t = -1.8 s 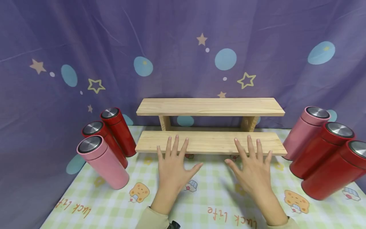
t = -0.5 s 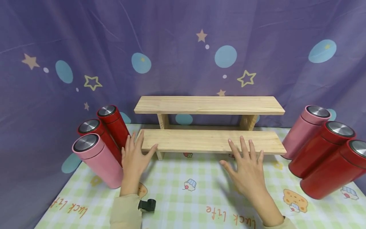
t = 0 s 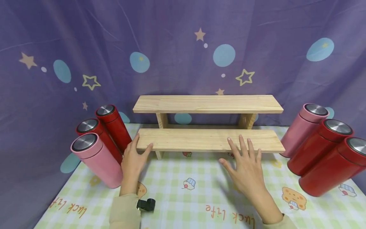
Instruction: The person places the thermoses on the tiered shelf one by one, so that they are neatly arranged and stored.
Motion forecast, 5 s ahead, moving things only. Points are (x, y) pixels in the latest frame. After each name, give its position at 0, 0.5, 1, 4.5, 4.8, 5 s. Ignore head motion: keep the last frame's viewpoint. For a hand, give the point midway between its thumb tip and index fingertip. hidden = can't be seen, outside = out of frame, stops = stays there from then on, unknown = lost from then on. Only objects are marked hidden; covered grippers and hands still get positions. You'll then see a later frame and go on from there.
red thermos with steel lid: (336, 167) (336, 167) (336, 167) hidden (321, 162) (317, 156)

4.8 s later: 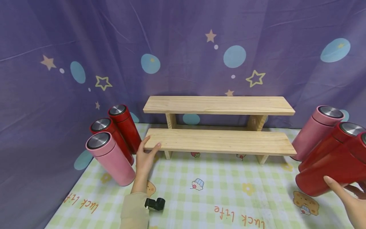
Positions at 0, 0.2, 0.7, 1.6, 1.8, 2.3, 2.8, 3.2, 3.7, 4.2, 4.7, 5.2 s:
red thermos with steel lid: (336, 166) (330, 160) (316, 143) (283, 116) (279, 108) (274, 89) (270, 76) (268, 72) (263, 73) stops
right hand: (341, 169) (331, 164) (309, 149) (279, 118) (276, 110) (270, 90) (268, 74) (265, 69) (260, 69) (257, 71) (260, 73) (273, 83)

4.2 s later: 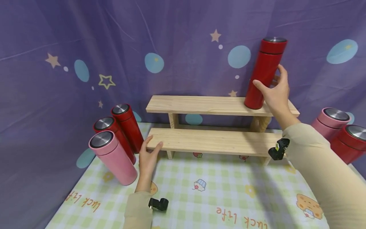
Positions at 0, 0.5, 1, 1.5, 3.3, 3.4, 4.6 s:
red thermos with steel lid: (347, 145) (347, 145) (347, 145) (347, 145) (347, 145) (347, 145) (330, 153)
right hand: (262, 71) (265, 74) (279, 84) (290, 114) (347, 168) (347, 169) (335, 152)

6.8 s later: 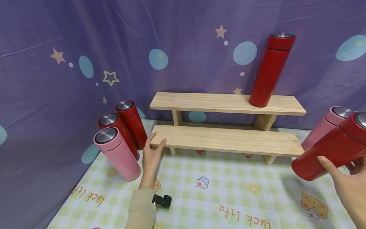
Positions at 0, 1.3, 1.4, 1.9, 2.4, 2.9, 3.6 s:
red thermos with steel lid: (335, 146) (280, 113) (279, 111) (271, 98) (255, 84) (243, 70) hidden
right hand: (332, 146) (270, 114) (270, 112) (261, 99) (248, 84) (236, 70) unknown

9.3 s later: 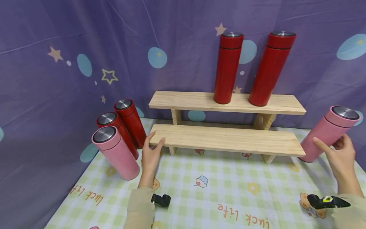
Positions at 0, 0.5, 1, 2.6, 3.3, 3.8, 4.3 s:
pink thermos with steel lid: (328, 134) (328, 135) (332, 135) (320, 125) (283, 122) (259, 119) (237, 115)
right hand: (319, 135) (320, 135) (325, 133) (312, 123) (276, 122) (254, 118) (233, 113)

